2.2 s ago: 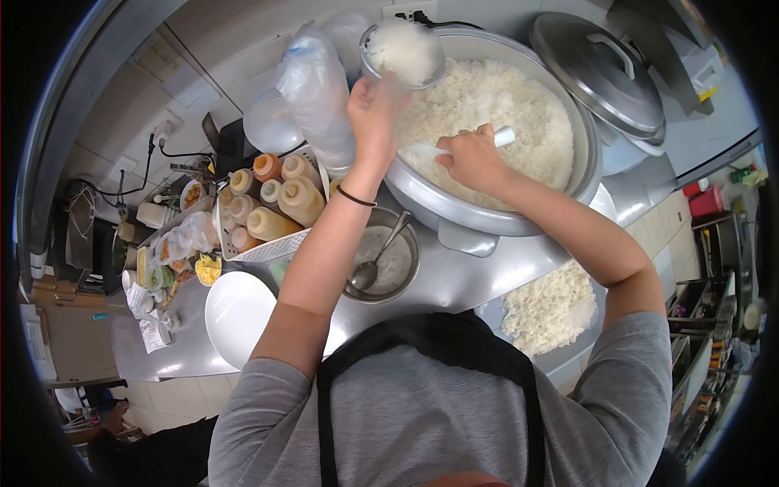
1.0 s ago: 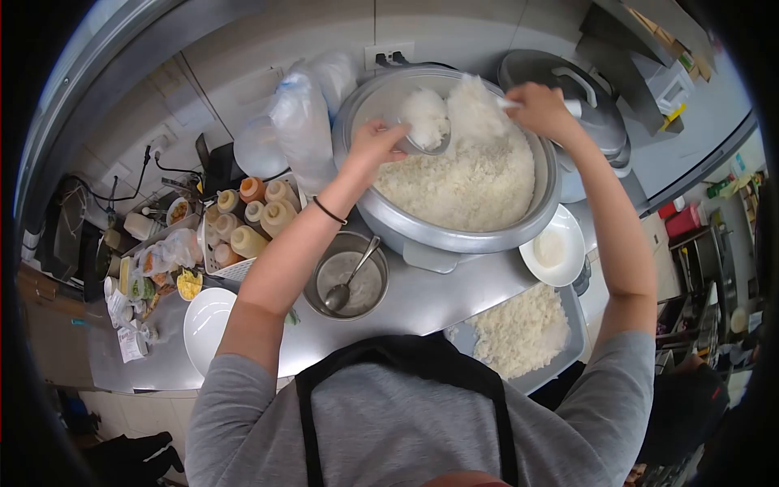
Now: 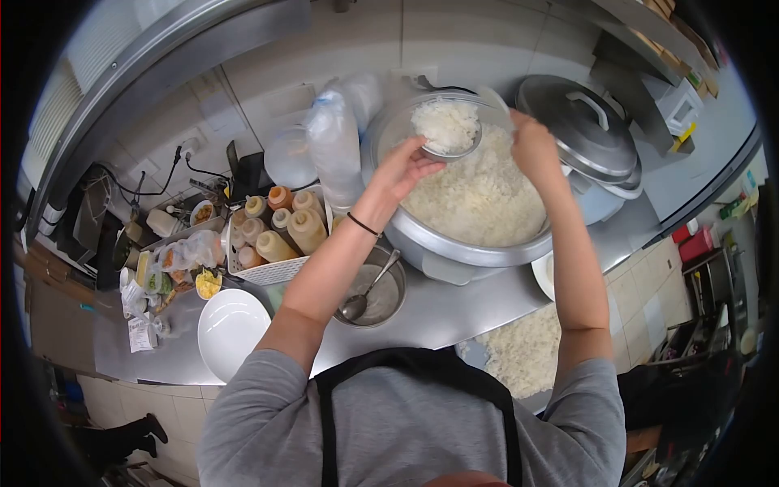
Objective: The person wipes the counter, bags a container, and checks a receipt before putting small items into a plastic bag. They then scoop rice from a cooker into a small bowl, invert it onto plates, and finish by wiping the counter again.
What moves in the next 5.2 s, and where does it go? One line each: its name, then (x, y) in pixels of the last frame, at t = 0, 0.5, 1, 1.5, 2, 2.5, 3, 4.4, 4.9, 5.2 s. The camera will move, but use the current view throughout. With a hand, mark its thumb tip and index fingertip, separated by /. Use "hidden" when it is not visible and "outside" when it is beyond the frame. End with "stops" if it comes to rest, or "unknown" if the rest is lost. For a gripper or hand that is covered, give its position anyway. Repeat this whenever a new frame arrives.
small metal bowl: (447, 129) (448, 137) (450, 151) (440, 140) (429, 140) (328, 201) (224, 344) (236, 336) (234, 336) (230, 340)
white rice paddle: (505, 112) (495, 105) (470, 135) (486, 114) (464, 145) (499, 157) (449, 142) (225, 347) (219, 353) (221, 344)
left hand: (423, 133)/(433, 135) (423, 137)/(431, 140) (421, 139)/(431, 144) (412, 140)/(423, 143) (411, 147)/(418, 146) (295, 221)/(312, 210) (214, 355)/(220, 348) (229, 336)/(223, 332) (222, 335)/(213, 322) (221, 349)/(220, 344)
right hand: (516, 132)/(503, 103) (514, 134)/(494, 104) (499, 149)/(461, 132) (499, 144)/(474, 116) (479, 162)/(473, 138) (497, 170)/(503, 164) (476, 151)/(461, 118) (244, 352)/(234, 337) (238, 348)/(231, 336) (238, 345)/(238, 330)

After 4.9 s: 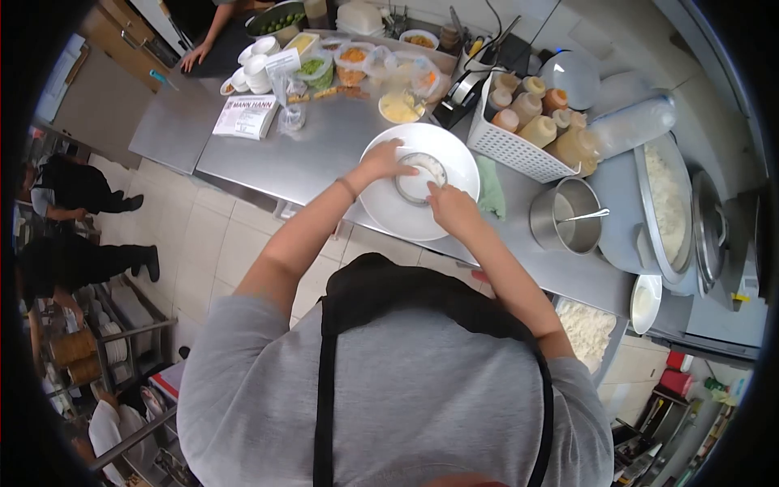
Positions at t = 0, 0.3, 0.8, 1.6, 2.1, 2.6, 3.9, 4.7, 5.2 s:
small metal bowl: (420, 178) (418, 179) (420, 178) (425, 176) (425, 175) (434, 155) (388, 173) (566, 212) (566, 217)
white rice paddle: (424, 189) (438, 180) (422, 183) (435, 181) (593, 208) (582, 213) (583, 231) stops
white plate: (419, 181) (419, 181) (419, 181) (419, 181) (419, 181) (419, 181) (419, 181) (423, 183) (535, 267)
left hand: (407, 169)/(396, 149) (400, 183)/(393, 176) (399, 184)/(392, 177) (401, 180)/(396, 182) (406, 172)/(408, 175) (429, 175)/(420, 157) (369, 193)/(376, 188) (374, 200)/(382, 192) (475, 261)/(487, 246)
right hand: (442, 196)/(434, 178) (445, 192)/(448, 177) (425, 193)/(426, 187) (436, 193)/(442, 182) (588, 212)/(594, 209) (579, 208)/(591, 201) (411, 167)/(414, 159) (584, 224)/(597, 216) (557, 339)/(565, 312)

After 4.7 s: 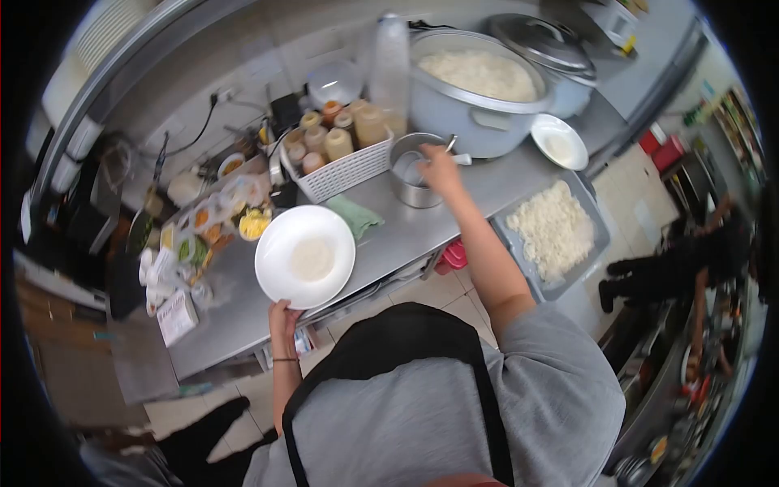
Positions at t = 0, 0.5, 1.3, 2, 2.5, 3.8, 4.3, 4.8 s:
white plate: (306, 257) (408, 229) (613, 158) (597, 124) (597, 112) stops
steel rice cooker lid: (544, 44) (544, 44) (544, 44) (544, 44) (543, 45) (473, 65) stops
green cloth: (355, 215) (355, 215) (355, 215) (355, 215) (355, 215) (355, 215) (355, 215) (303, 271)
left hand: (287, 297)/(289, 288) (357, 271)/(361, 253) (523, 193)/(518, 176) (513, 188)/(512, 174) (515, 188)/(513, 173) (404, 269)/(400, 260) (300, 328)/(296, 320) (269, 351)/(270, 347)
right hand: (420, 162)/(425, 146) (475, 252)/(467, 229) (628, 177)/(627, 174) (604, 134)/(602, 135) (580, 43)/(585, 37) (493, 43)/(488, 29) (338, 211)/(330, 200) (312, 288)/(296, 278)

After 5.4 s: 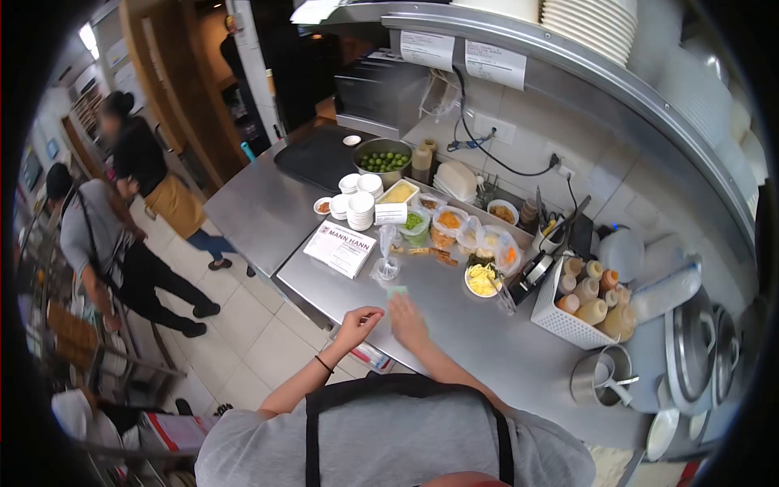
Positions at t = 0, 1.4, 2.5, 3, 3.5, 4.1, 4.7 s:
green cloth: (398, 298) (499, 352) (459, 326) (438, 325) (434, 334) (317, 298) (329, 304)
left hand: (379, 314)/(381, 311) (458, 326)/(460, 326) (418, 334)/(421, 320) (430, 337)/(440, 325) (370, 328)/(373, 320) (328, 375)/(328, 369) (309, 354)/(311, 350)
right hand: (392, 316)/(390, 301) (495, 357)/(502, 340) (449, 336)/(446, 316) (451, 308)/(443, 305) (422, 353)/(419, 334) (322, 322)/(310, 305) unknown

